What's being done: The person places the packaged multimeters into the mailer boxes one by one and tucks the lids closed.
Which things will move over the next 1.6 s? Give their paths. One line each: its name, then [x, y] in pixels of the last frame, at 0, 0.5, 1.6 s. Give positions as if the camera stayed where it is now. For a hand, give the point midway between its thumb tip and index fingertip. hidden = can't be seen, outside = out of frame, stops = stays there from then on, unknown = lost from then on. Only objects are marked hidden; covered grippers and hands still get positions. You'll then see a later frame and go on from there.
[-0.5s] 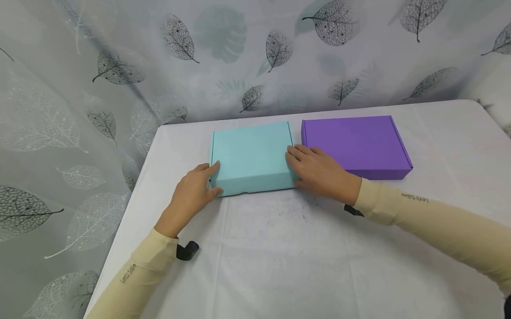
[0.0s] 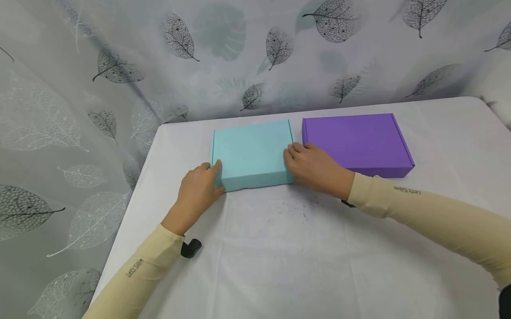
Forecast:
right hand: [293, 167] [291, 157] unknown

